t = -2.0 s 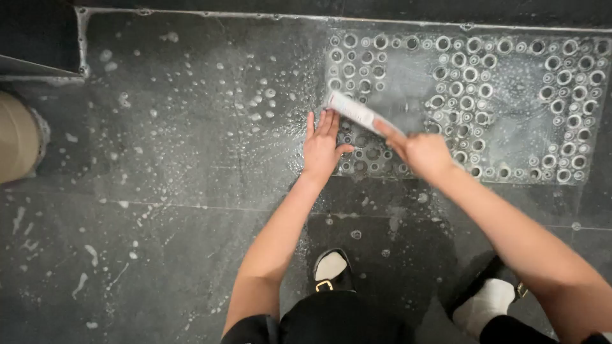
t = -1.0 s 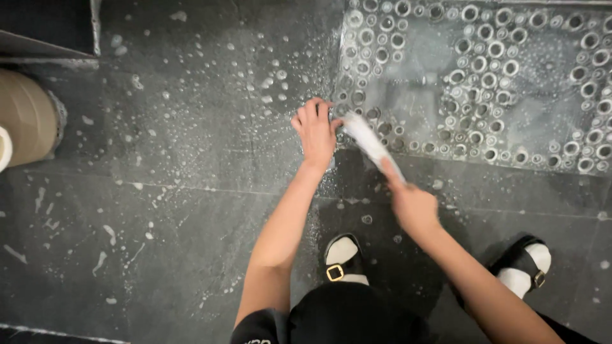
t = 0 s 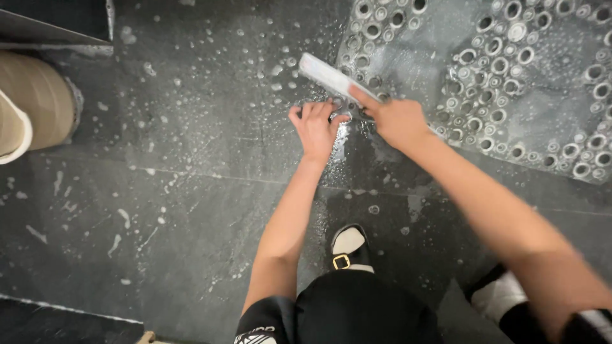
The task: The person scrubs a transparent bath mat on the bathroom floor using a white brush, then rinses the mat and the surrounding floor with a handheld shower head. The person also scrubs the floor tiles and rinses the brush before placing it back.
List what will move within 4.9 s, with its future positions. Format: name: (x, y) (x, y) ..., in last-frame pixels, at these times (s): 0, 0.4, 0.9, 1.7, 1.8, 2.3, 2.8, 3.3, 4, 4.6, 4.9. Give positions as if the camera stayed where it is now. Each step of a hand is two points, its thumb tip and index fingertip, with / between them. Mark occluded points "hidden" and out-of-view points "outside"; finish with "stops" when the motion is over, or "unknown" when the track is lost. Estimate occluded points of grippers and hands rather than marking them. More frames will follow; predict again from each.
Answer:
transparent bath mat: (486, 76) (486, 75) (485, 76) (496, 83) (502, 85) (541, 96) (525, 95) (519, 97) (520, 89) (516, 92) (513, 91)
white scrub brush with gray handle: (335, 80) (359, 105) (402, 82) (513, 88) (529, 77) (514, 130) (492, 83) (527, 83) (511, 100) (538, 112) (561, 46)
left hand: (347, 117)/(334, 105) (348, 118)/(311, 77) (347, 119)/(327, 70) (369, 95)/(345, 85) (373, 91)/(359, 81) (415, 161)/(414, 93) (474, 161)/(429, 110) (480, 146)/(430, 108) (494, 126)/(477, 95) stops
right hand: (368, 111)/(352, 86) (394, 132)/(379, 109) (424, 128)/(419, 99) (523, 126)/(540, 91) (551, 120)/(564, 83) (537, 188)/(535, 153) (506, 144)/(508, 105) (539, 142)/(542, 104) (516, 168)/(522, 127) (538, 174)/(546, 139) (548, 108)/(568, 68)

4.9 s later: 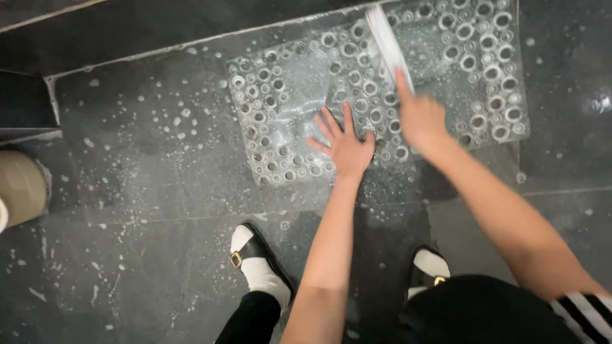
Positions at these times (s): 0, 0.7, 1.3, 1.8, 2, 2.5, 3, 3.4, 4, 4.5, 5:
transparent bath mat: (375, 96) (379, 95) (366, 95) (414, 68) (405, 26) (443, 106) (427, 120) (419, 120) (425, 122) stops
white scrub brush with gray handle: (389, 50) (498, 47) outside (489, 89) (504, 73) (560, 52) (374, 150) (299, 79) (349, 78) (375, 76) (412, 92)
left hand: (371, 133)/(344, 104) (463, 152)/(446, 105) (464, 113)/(467, 92) (459, 85)/(462, 46) (446, 89)/(435, 35) (320, 165)/(289, 161) (356, 178)/(295, 156) (367, 181)/(303, 155) (367, 181)/(302, 154) (359, 172)/(313, 145) (377, 152)/(360, 128)
right hand: (406, 104)/(402, 67) (487, 111)/(500, 74) (580, 146)/outside (413, 206)/(439, 177) (446, 167)/(462, 153) (504, 169)/(503, 137) (412, 192)/(406, 163) (335, 116)/(317, 87) (383, 122)/(369, 92) (392, 120)/(386, 88) (427, 138)/(428, 111)

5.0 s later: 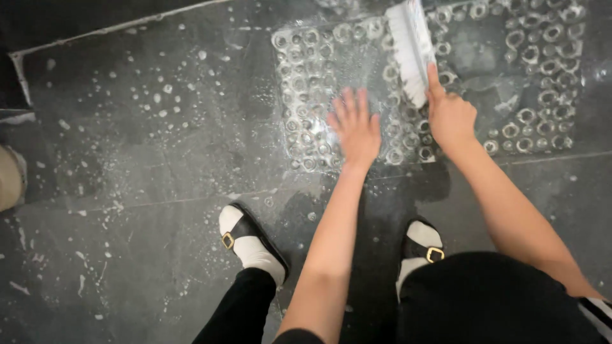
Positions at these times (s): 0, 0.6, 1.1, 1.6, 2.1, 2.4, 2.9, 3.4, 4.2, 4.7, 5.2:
transparent bath mat: (427, 86) (424, 88) (428, 84) (430, 91) (426, 88) (429, 89) (427, 87) (427, 85) (424, 86) (418, 84) (412, 85)
white scrub brush with gray handle: (413, 50) (434, 25) (448, 49) (473, 109) (495, 118) (503, 38) (547, 60) (516, 64) (544, 37) (564, 48) (560, 108)
left hand: (377, 116)/(360, 90) (414, 109)/(402, 79) (416, 111)/(403, 80) (418, 112)/(409, 81) (459, 133)/(457, 90) (457, 134)/(457, 89) (454, 135)/(453, 91) (455, 135)/(453, 90) (462, 142)/(473, 91) (460, 143)/(475, 87) (456, 140)/(470, 87)
right hand: (428, 98)/(430, 69) (438, 81)/(445, 43) (453, 103)/(461, 70) (471, 161)/(483, 132) (493, 169)/(508, 138) (496, 82)/(514, 51) (534, 102)/(556, 72) (512, 120)/(526, 89) (540, 61)/(560, 30) (555, 77)/(576, 44) (546, 160)/(566, 132)

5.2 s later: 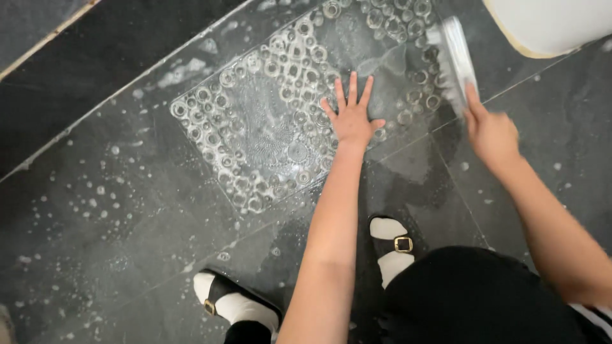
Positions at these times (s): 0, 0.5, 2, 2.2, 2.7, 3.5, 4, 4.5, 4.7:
transparent bath mat: (320, 94) (323, 93) (325, 86) (330, 86) (328, 85) (314, 83) (314, 86) (314, 86) (323, 85)
white scrub brush with gray handle: (456, 65) (406, 108) (285, 137) (295, 41) (196, 138) (201, 104) (216, 118) (301, 109) (300, 134)
left hand: (382, 126)/(370, 76) (370, 115)/(335, 85) (272, 169)/(239, 163) (273, 169)/(237, 164) (275, 165)/(232, 162) (266, 190)/(221, 202) (242, 208)/(208, 216) (257, 161)/(239, 151) (265, 153)/(245, 141)
right hand: (467, 115)/(470, 84) (428, 153)/(425, 124) (345, 146)/(310, 135) (353, 68)/(340, 59) (245, 138)/(225, 134) (251, 111)/(219, 107) (269, 123)/(241, 118) (345, 147)/(330, 133) (357, 155)/(332, 140)

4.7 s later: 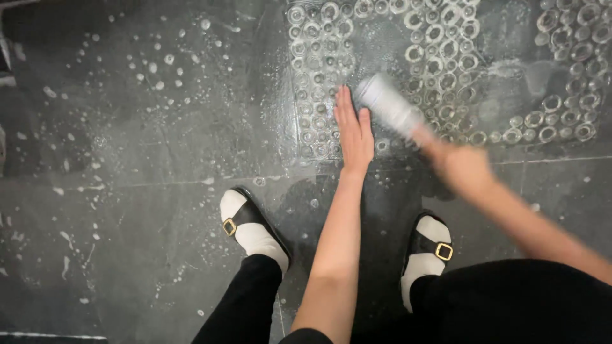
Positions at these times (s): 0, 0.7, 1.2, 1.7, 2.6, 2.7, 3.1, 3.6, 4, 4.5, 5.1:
transparent bath mat: (446, 69) (450, 73) (452, 75) (447, 75) (435, 83) (439, 88) (430, 82) (431, 80) (437, 79) (434, 82) (444, 83)
white scrub brush with gray handle: (392, 107) (417, 13) (402, 23) (400, 102) (440, 34) (455, 92) (481, 41) (499, 98) (509, 109) (538, 86) (575, 58)
left hand: (364, 108)/(346, 87) (383, 141)/(333, 90) (384, 141)/(332, 90) (381, 141)/(333, 90) (430, 140)/(401, 77) (433, 141)/(404, 77) (446, 140)/(433, 80) (452, 140)/(443, 79) (453, 141)/(442, 78) (475, 127)/(478, 66) (438, 104)/(434, 61)
right hand: (438, 153)/(423, 127) (440, 64)/(432, 21) (434, 92)/(415, 53) (441, 149)/(414, 123) (447, 98)/(447, 62) (461, 155)/(462, 121) (477, 86)/(486, 52) (491, 151)/(504, 122) (497, 164)/(511, 129) unknown

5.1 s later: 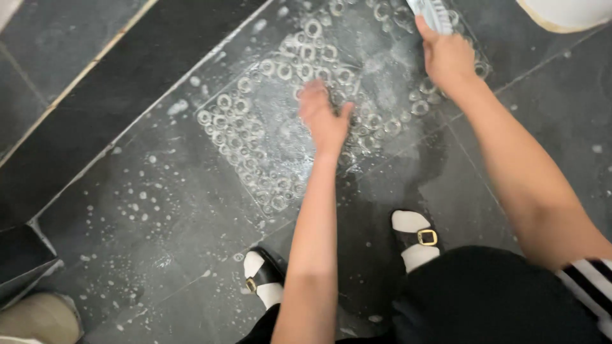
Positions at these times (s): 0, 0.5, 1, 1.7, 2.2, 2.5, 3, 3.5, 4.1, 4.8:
transparent bath mat: (340, 94) (343, 90) (342, 91) (309, 126) stops
white scrub brush with gray handle: (430, 11) (350, 75) (337, 104) (359, 78) (295, 109) (225, 36) hidden hidden hidden outside
left hand: (350, 111)/(319, 84) (270, 147)/(232, 176) (249, 148)/(242, 167) (293, 93)/(238, 79) (366, 125)/(358, 83) outside unknown
right hand: (430, 45)/(422, 16) (389, 116)/(383, 90) (370, 134)/(363, 112) (395, 130)/(389, 92) (389, 101)/(366, 88) outside unknown

